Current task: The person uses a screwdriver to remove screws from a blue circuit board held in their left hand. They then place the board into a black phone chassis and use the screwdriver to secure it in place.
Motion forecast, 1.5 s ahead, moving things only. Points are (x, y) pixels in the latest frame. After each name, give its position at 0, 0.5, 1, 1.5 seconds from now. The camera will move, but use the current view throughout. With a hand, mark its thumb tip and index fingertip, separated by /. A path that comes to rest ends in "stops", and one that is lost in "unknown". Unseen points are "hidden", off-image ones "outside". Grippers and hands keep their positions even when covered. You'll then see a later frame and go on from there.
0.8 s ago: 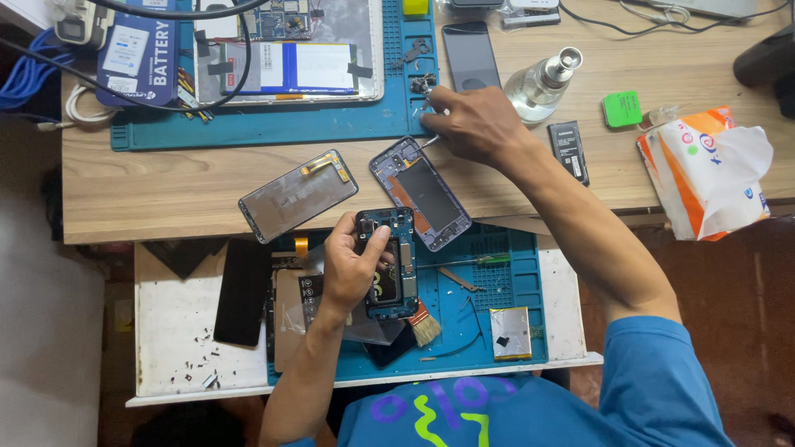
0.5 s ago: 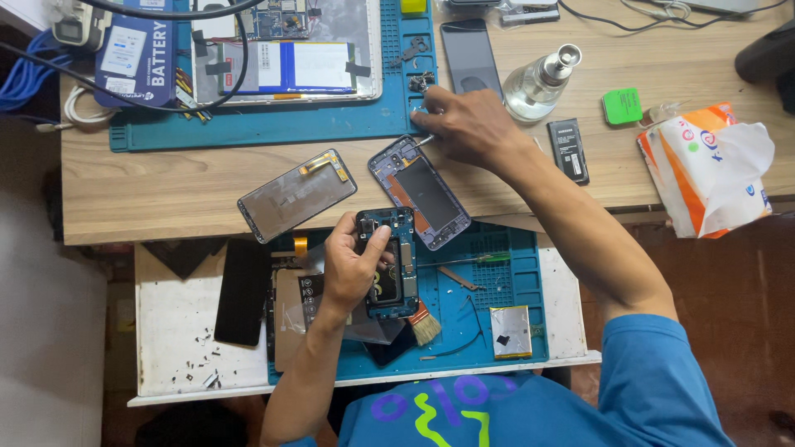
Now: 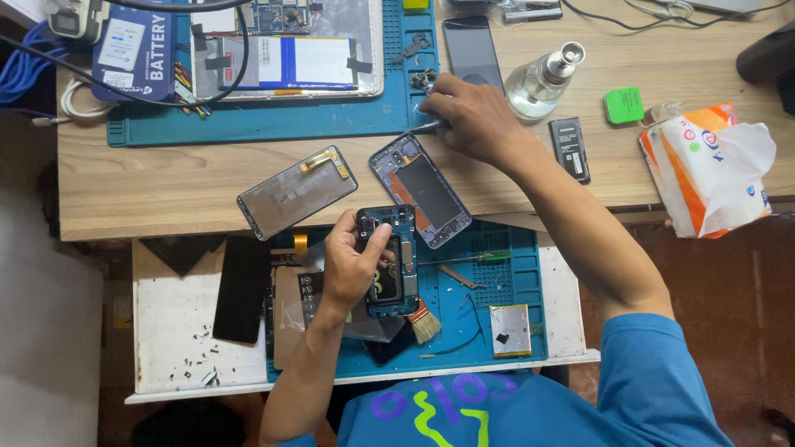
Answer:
phone frame with blue circuit board: (388, 261) (388, 260) (395, 250) (419, 235)
small silver screwdriver: (430, 125) (420, 115) (432, 153) (436, 237)
left hand: (388, 227)/(382, 230) (387, 225)/(381, 229) (377, 207)/(374, 195) (418, 209)/(423, 198)
right hand: (444, 121)/(426, 109) (429, 107)/(430, 110) (423, 155)/(420, 148) (431, 210)/(430, 207)

